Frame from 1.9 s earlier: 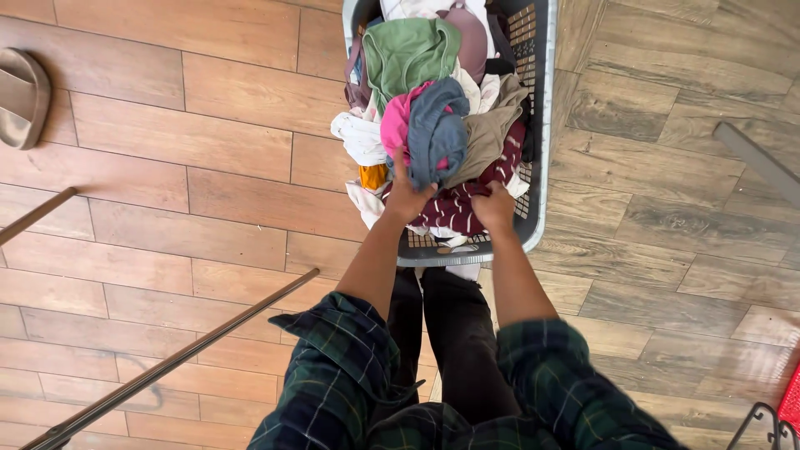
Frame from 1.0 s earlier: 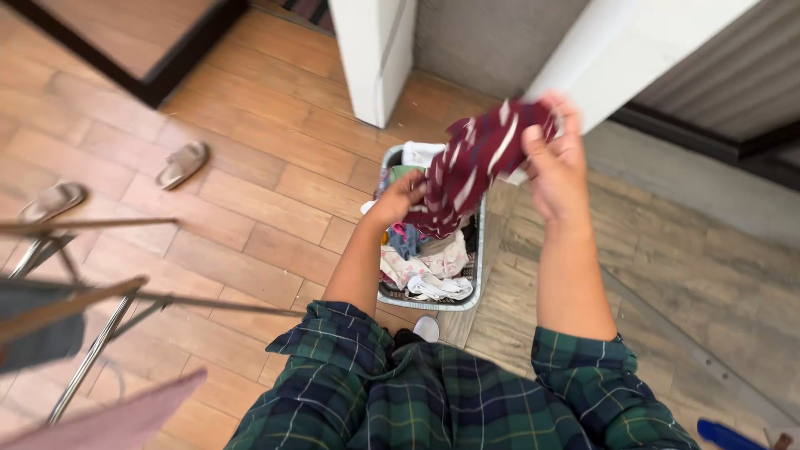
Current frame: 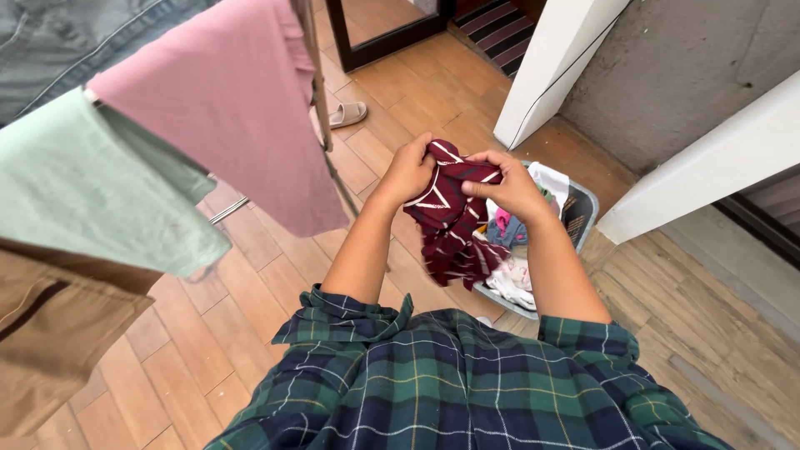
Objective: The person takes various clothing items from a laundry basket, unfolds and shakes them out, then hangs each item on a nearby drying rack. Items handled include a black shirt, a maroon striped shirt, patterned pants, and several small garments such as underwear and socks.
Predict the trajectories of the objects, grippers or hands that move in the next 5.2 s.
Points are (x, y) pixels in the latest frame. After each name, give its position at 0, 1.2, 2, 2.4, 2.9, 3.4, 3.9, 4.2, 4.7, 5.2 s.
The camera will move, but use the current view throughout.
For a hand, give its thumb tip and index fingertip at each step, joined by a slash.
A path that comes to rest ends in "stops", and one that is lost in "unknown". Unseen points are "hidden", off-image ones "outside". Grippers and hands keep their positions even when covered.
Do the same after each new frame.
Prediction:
maroon striped shirt: (452, 212) (436, 242) (424, 236) (433, 225) (430, 216) (434, 226) (430, 228) (420, 230) (417, 229) (423, 226)
left hand: (435, 159)/(444, 150) (405, 188)/(411, 187) (416, 214)/(411, 196) (420, 214)/(408, 198) (433, 220)/(419, 191) (435, 217)/(423, 197) (429, 211)/(416, 192) (410, 199)/(412, 187) (401, 197)/(403, 184) (404, 190)/(407, 189)
right hand: (464, 184)/(466, 160) (455, 206)/(449, 194) (418, 195)/(418, 176) (462, 172)/(463, 171) (449, 181)/(451, 167) (449, 182)/(447, 164) (442, 190)/(442, 175) (426, 200)/(429, 182) (428, 194)/(429, 174) (437, 185)/(428, 167)

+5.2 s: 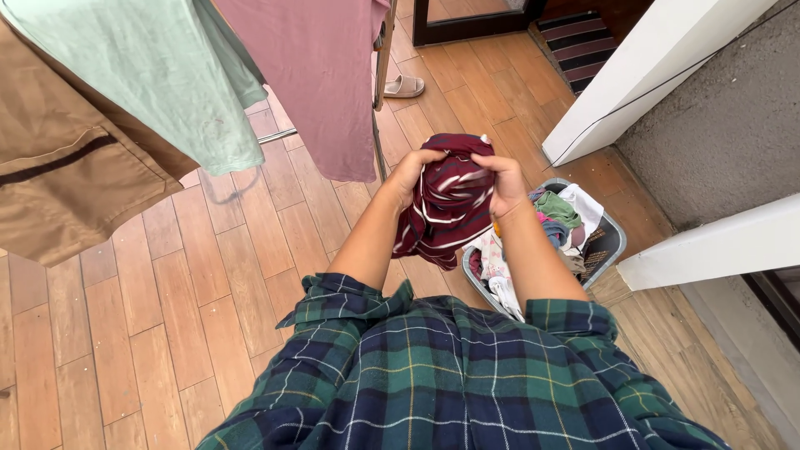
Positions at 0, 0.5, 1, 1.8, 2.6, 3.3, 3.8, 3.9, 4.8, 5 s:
maroon striped shirt: (450, 200) (438, 171) (444, 185) (446, 180) (452, 208) (443, 196) (440, 204) (443, 201) (455, 200) (442, 197)
left hand: (441, 157)/(445, 159) (412, 155)/(403, 159) (420, 173)/(423, 141) (402, 155)/(411, 138) (449, 192)/(444, 171) (429, 162)/(434, 160) (429, 172)/(430, 165) (434, 167)/(438, 158) (453, 179)/(449, 162) (429, 164)/(436, 162)
right hand: (476, 164)/(472, 145) (523, 108)/(531, 109) (462, 158)/(460, 140) (480, 158)/(483, 139) (480, 167)/(477, 158) (455, 176)/(462, 155) (442, 178)/(454, 158) (449, 177)/(462, 161) (466, 160)/(469, 149) (472, 168)/(458, 162)

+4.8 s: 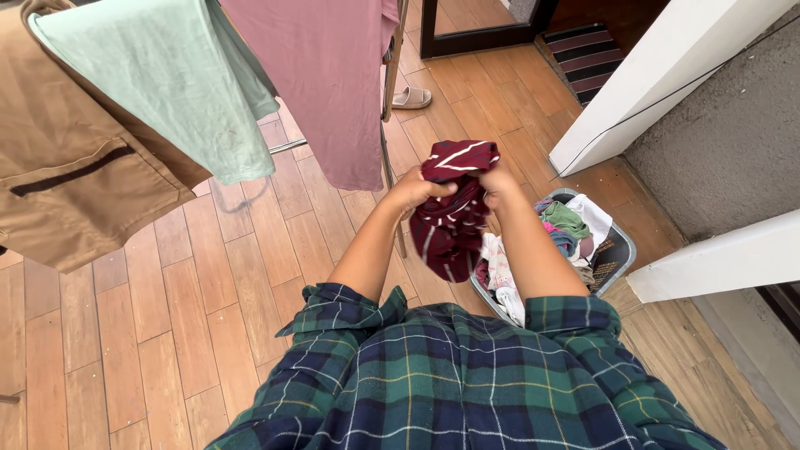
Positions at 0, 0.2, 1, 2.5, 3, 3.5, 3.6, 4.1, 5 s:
maroon striped shirt: (455, 206) (442, 203) (431, 167) (432, 213) (442, 210) (430, 229) (431, 226) (450, 250) (448, 244)
left hand: (453, 185)/(448, 169) (429, 171)/(436, 169) (391, 134)/(403, 145) (429, 159)/(420, 157) (408, 156)/(402, 158) (378, 205)/(379, 199) (376, 216)/(379, 206) (386, 231)/(393, 225) (406, 236)/(425, 233)
right hand: (466, 167)/(468, 156) (471, 174)/(458, 169) (554, 101)/(573, 89) (472, 204)/(481, 202) (473, 226)/(489, 208) (497, 209)/(511, 200) (495, 207)/(508, 199) (493, 223)/(496, 213) (500, 211)/(496, 222)

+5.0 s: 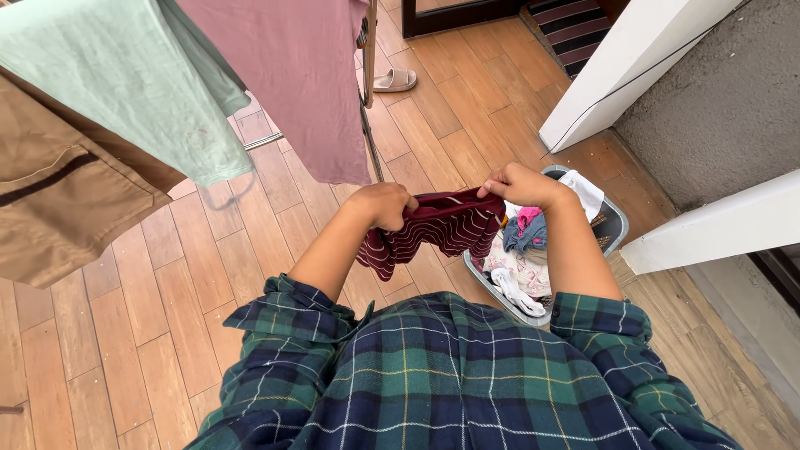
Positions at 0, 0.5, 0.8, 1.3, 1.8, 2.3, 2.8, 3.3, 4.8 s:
maroon striped shirt: (435, 225) (426, 210) (409, 207) (414, 187) (420, 177) (444, 143) (428, 205) (424, 186) (407, 180)
left hand: (392, 219)/(412, 214) (391, 163)/(393, 153) (403, 149)/(411, 141) (394, 130)/(386, 119) (334, 151)/(332, 140) (316, 112)/(298, 124) (331, 140)/(321, 143) (306, 159)/(297, 136) (391, 129)/(413, 121)
right hand: (486, 188)/(483, 200) (471, 213)/(457, 197) (461, 208)/(466, 202) (473, 172)/(479, 146) (534, 131)/(524, 122) (600, 119)/(590, 125) (550, 130)/(547, 132) (557, 121)/(565, 130) (443, 179)/(452, 157)

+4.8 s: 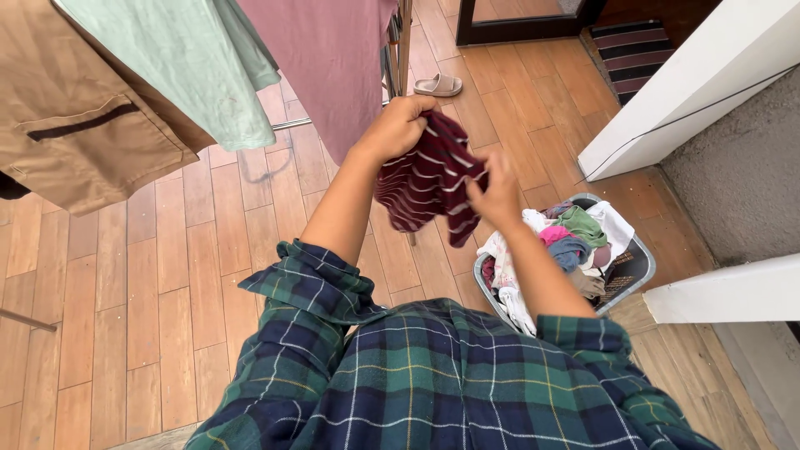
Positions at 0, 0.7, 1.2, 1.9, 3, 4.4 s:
maroon striped shirt: (428, 175) (373, 225) (254, 237) (135, 244) outside outside
left hand: (419, 123)/(441, 119) (339, 169)/(356, 165) (226, 199)/(255, 188) (89, 254)/(108, 241) outside outside
right hand: (464, 180)/(477, 160) (402, 245)/(402, 232) (330, 236)/(331, 232) (250, 183)/(247, 172) outside outside

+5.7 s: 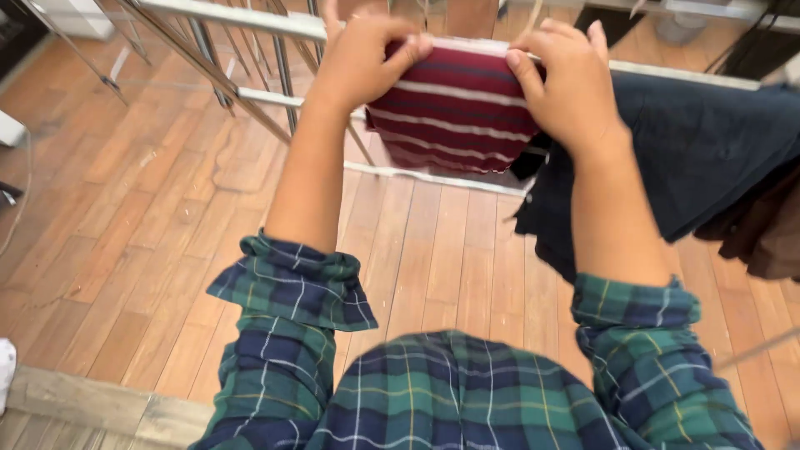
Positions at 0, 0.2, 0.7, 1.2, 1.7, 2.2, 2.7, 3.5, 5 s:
left hand: (421, 26)/(415, 22) (442, 121)/(422, 68) (496, 283)/(498, 262) (769, 418)/(780, 397) outside outside outside outside outside
right hand: (516, 55)/(519, 32) (507, 143)/(509, 122) (517, 289)/(517, 272) outside outside outside outside outside outside

